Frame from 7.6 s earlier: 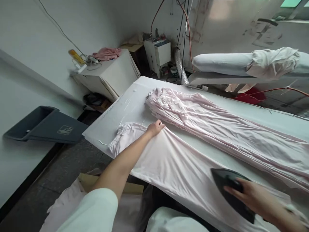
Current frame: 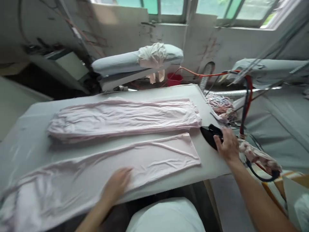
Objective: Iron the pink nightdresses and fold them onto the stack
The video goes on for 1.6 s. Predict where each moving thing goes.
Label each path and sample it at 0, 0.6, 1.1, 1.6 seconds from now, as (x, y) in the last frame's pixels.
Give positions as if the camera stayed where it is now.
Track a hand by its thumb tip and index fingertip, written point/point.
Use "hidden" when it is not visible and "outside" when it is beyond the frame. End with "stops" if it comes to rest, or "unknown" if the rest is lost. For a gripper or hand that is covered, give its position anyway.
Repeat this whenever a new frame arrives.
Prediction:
black steam iron: (212, 136) (161, 158) (109, 180) (24, 217)
pale pink nightdress: (99, 177) (141, 173) (80, 189) (59, 213)
left hand: (142, 173)/(145, 168) (95, 169)/(95, 166) (74, 154)/(76, 153) outside

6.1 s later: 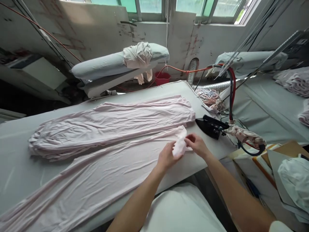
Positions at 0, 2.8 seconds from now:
black steam iron: (211, 127) (73, 183)
pale pink nightdress: (97, 184) (97, 201)
left hand: (181, 144)/(178, 143) (50, 181)/(55, 174)
right hand: (187, 138)/(188, 139) (71, 171)/(86, 167)

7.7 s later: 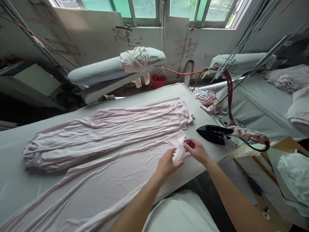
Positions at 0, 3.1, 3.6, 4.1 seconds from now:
black steam iron: (213, 134) hidden (138, 174) outside
pale pink nightdress: (101, 192) (129, 191) (120, 200) outside
left hand: (181, 150)/(179, 150) (181, 134)/(177, 132) outside outside

